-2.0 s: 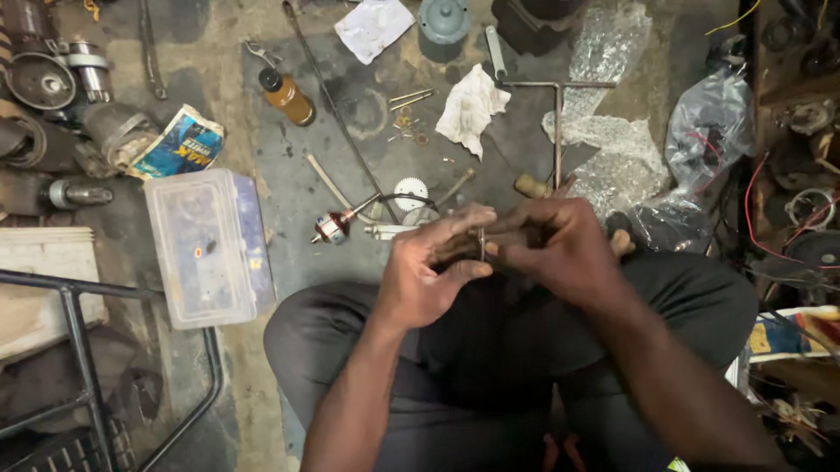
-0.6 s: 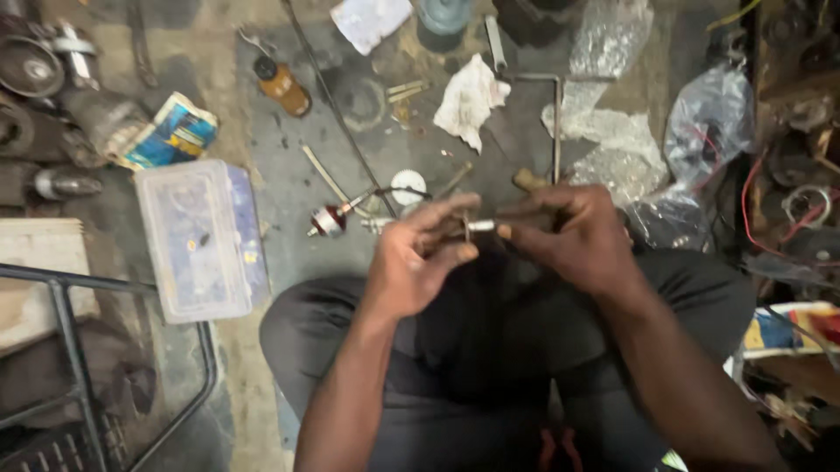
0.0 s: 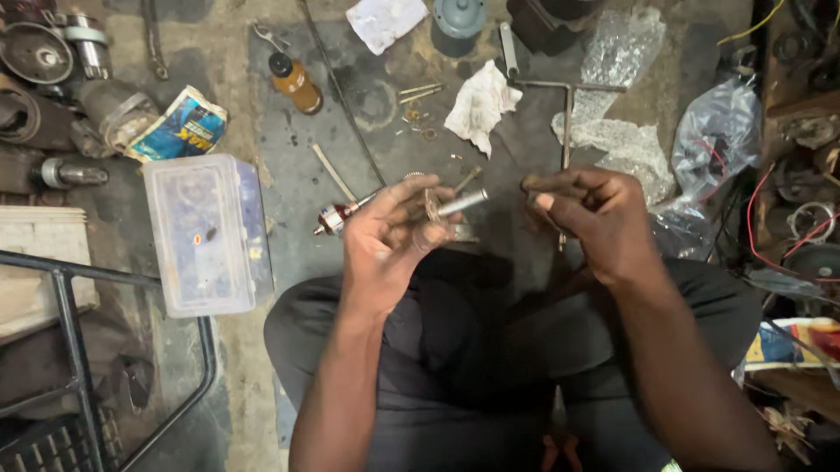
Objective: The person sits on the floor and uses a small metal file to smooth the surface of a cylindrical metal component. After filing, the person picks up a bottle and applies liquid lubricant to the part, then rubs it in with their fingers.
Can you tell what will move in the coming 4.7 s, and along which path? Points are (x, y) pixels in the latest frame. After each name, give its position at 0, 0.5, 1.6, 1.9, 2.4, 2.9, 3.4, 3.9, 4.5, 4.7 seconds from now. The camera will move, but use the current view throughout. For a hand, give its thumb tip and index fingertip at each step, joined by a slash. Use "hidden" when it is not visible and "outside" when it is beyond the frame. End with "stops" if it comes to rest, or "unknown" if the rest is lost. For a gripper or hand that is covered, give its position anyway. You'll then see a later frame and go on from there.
metal shaft with round flange: (446, 206) (463, 213) (472, 227) (489, 234) (481, 231) (471, 213) (474, 215) (477, 220) (487, 228) (479, 242)
piece of brown sandpaper: (538, 207) (530, 207) (514, 235) (522, 244) (528, 231) (525, 202) (512, 219) (510, 231) (524, 235) (515, 255)
left hand: (440, 232)/(434, 183) (444, 208)/(456, 188) (472, 244)/(473, 197) (475, 254)/(500, 226) (455, 222)/(477, 205) (471, 227)/(461, 182) (482, 235)/(468, 187) (484, 240)/(476, 193) (486, 254)/(481, 207) (462, 242)/(483, 213)
right hand: (542, 204)/(532, 190) (531, 202)/(524, 185) (528, 223)/(518, 223) (509, 228)/(506, 221) (524, 216)/(522, 209) (541, 184)/(514, 181) (511, 203)/(496, 189) (510, 232)/(496, 208) (510, 223)/(519, 218) (522, 239)/(519, 234)

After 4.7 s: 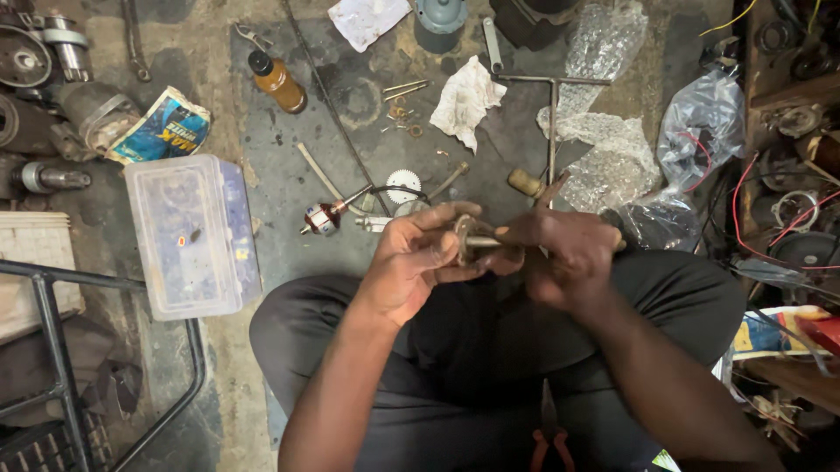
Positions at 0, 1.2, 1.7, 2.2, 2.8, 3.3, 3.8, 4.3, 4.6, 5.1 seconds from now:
metal shaft with round flange: (472, 240) (466, 227) (479, 233) (468, 236) (453, 231) (463, 235) (478, 260) (474, 252) (471, 237) (456, 257)
piece of brown sandpaper: (509, 253) (501, 241) (502, 244) (507, 252) (513, 241) (509, 255) (499, 287) (497, 266) (498, 253) (487, 287)
left hand: (456, 240)/(477, 211) (468, 244)/(462, 199) (461, 253)/(476, 229) (458, 249)/(466, 207) (448, 260)/(437, 207) (460, 272)/(453, 228) (460, 288)/(480, 273) (480, 283)/(470, 232) (473, 259)/(467, 208) (434, 273)/(452, 268)
right hand: (516, 237)/(514, 233) (495, 230)/(522, 226) (504, 232)/(510, 231) (492, 241)/(514, 243) (517, 234)/(516, 228) (510, 257)/(501, 230) (509, 266)/(495, 284) (515, 263)/(506, 237) (505, 243)/(523, 255) (489, 254)/(470, 269)

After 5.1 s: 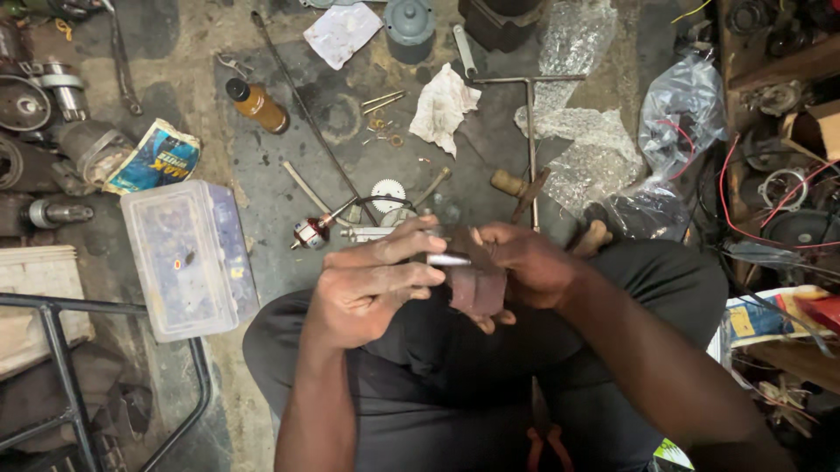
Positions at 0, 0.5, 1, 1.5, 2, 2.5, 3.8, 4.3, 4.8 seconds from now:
metal shaft with round flange: (441, 260) (459, 242) (450, 238) (450, 258) (449, 241) (458, 249) (449, 221) (449, 248) (448, 249)
piece of brown sandpaper: (476, 287) (484, 254) (482, 261) (480, 293) (488, 251) (501, 261) (480, 243) (494, 252) (484, 258)
left hand: (419, 278)/(433, 271) (463, 270)/(452, 227) (446, 260)/(450, 225) (424, 288)/(447, 273) (439, 246)/(447, 212) (435, 256)/(464, 213) (459, 266)/(402, 185) (429, 232)/(464, 222) (427, 221)/(460, 244)
right hand: (476, 254)/(459, 271) (495, 244)/(495, 243) (480, 244)/(480, 257) (475, 259)/(466, 288) (499, 247)/(497, 243) (487, 224)/(494, 253) (477, 234)/(486, 245) (501, 254)/(492, 237) (498, 245)/(484, 235)

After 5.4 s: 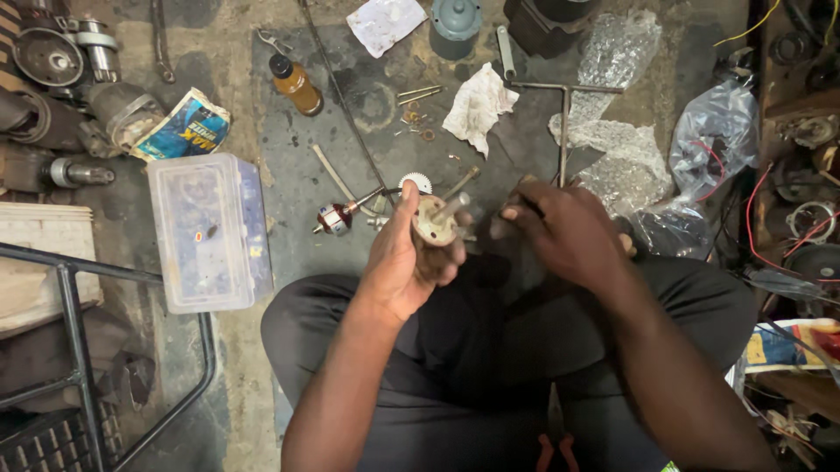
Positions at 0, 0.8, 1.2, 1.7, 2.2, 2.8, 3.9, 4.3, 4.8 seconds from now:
metal shaft with round flange: (440, 218) (393, 178) (391, 167) (392, 178) (463, 260) (525, 235) (518, 254) (518, 248) (515, 247)
piece of brown sandpaper: (509, 216) (484, 194) stops
cast metal gear housing: (394, 220) (394, 220) (394, 220) (394, 220) (394, 220) (449, 231) (487, 248) (489, 253) (503, 263)
left hand: (403, 185)/(452, 206) (352, 177)/(403, 179) (360, 166)/(397, 176) (372, 172)/(392, 178) (498, 276)/(464, 242) (454, 252)/(439, 212) (477, 242)/(468, 243) (485, 247)/(470, 248) (513, 266)/(480, 243)
right hand: (508, 211)/(514, 203) (521, 194)/(522, 188) (474, 332)/(462, 307) (480, 318)/(460, 317) (538, 246)/(503, 228) (522, 251)/(510, 230) (523, 267)/(518, 244) (524, 263)/(521, 235) (521, 249)/(555, 191)

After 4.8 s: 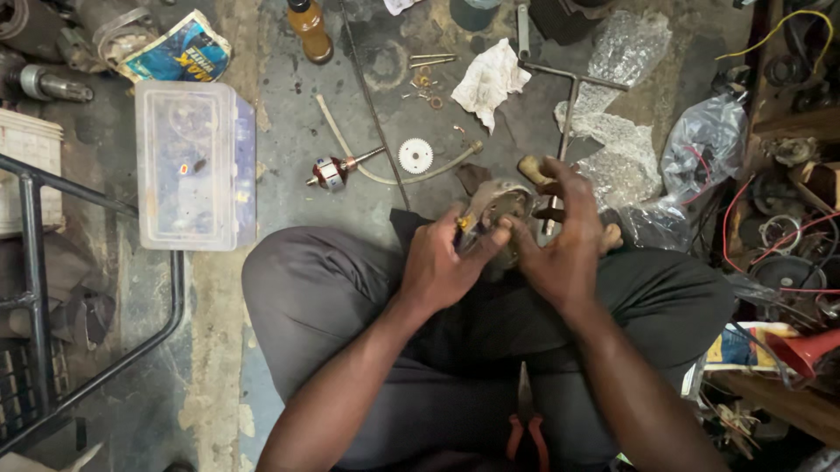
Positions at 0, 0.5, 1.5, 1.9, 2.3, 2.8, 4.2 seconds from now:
metal shaft with round flange: (503, 214) (504, 217) (517, 209) (524, 190) (529, 208) hidden (482, 207)
cast metal gear housing: (492, 223) (495, 227) (505, 222) (511, 215) (507, 240) (498, 274) (469, 230)
left hand: (498, 233)/(465, 211) (490, 220)/(474, 231) (483, 218)/(477, 227) (478, 208)/(479, 225) (478, 214)/(471, 227) (474, 227)/(476, 245) (445, 215)/(444, 231)
right hand: (507, 217)/(550, 160) (504, 220)/(527, 180) (530, 219)/(527, 205) (532, 218)/(535, 205) (537, 232)/(530, 212) (527, 246)/(494, 235) (479, 228)/(478, 176)

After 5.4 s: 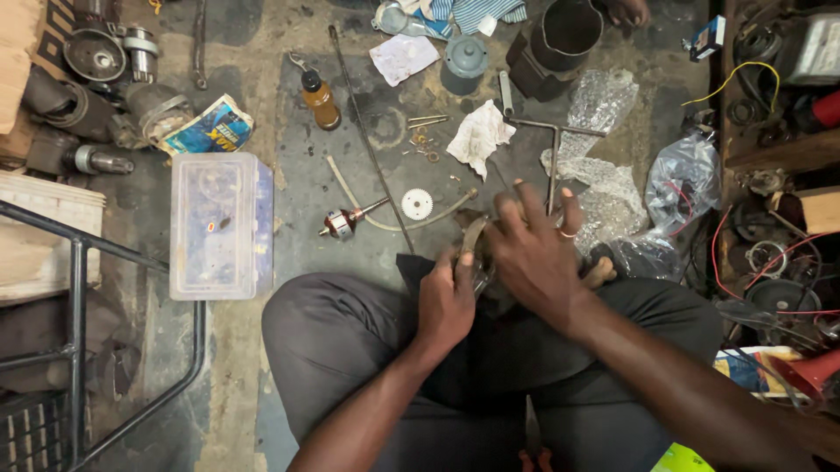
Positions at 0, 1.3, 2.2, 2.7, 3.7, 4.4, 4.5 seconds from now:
left hand: (467, 253)/(466, 252) (452, 246)/(454, 244) (462, 253)/(466, 255) (456, 254)/(459, 263) stops
right hand: (497, 235)/(492, 224) (498, 251)/(491, 230) (481, 242)/(484, 229) (496, 256)/(495, 245) (487, 256)/(497, 207) (495, 248)/(479, 202) (497, 256)/(474, 207)

